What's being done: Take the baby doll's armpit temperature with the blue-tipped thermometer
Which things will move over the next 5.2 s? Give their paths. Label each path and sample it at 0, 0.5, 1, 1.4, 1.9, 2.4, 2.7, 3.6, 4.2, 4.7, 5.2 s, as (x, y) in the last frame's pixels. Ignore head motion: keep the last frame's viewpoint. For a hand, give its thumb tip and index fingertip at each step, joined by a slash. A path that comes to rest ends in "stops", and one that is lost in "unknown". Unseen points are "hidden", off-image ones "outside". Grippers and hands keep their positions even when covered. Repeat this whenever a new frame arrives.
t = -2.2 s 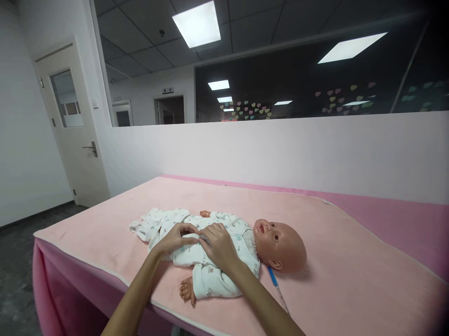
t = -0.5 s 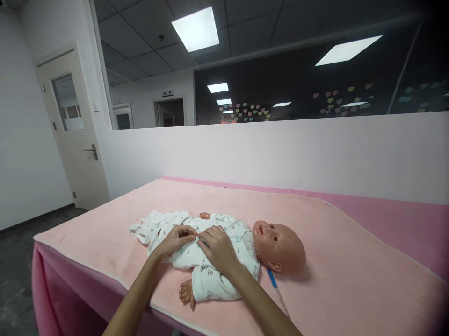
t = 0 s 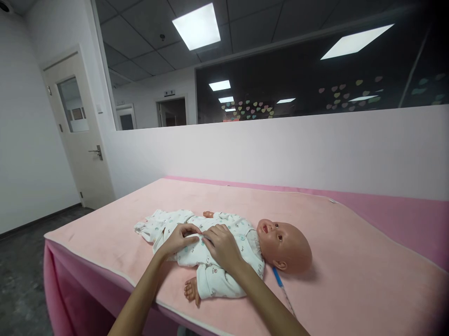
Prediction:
blue-tipped thermometer: (283, 290) (283, 290) (283, 290) (283, 290) (283, 290) (283, 290) (283, 290) (283, 290) (283, 290) (300, 307) (240, 184)
left hand: (200, 238)/(202, 236) (200, 235)/(200, 239) (201, 234)/(202, 237) (200, 233)/(201, 237) (200, 232)/(200, 236) (201, 231)/(203, 231) (203, 235)/(203, 238) (203, 237)/(205, 239) (197, 228)/(201, 224) (219, 218)/(223, 217) (226, 184)/(227, 185)
right hand: (204, 237)/(202, 238) (204, 237)/(204, 239) (204, 236)/(203, 239) (204, 236)/(203, 236) (205, 236)/(204, 237) (205, 236)/(204, 236) (206, 236)/(203, 235) (209, 235)/(204, 235) (294, 290)/(296, 290) (322, 289)/(325, 307) (260, 180)/(258, 185)

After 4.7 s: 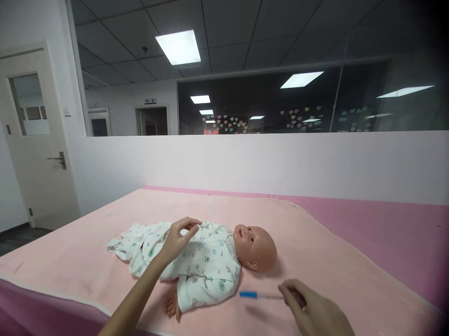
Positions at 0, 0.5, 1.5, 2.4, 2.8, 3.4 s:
blue-tipped thermometer: (264, 296) (216, 194) (205, 206) (220, 210) (216, 200) (214, 191)
left hand: (198, 226)/(202, 225) (204, 194)/(205, 195) (196, 212)/(193, 208) (202, 224)/(204, 228) stops
right hand: (278, 277)/(281, 292) (232, 190)/(231, 194) (214, 197)/(213, 203) (229, 194)/(227, 210) (230, 190)/(223, 202) (238, 181)/(225, 191)

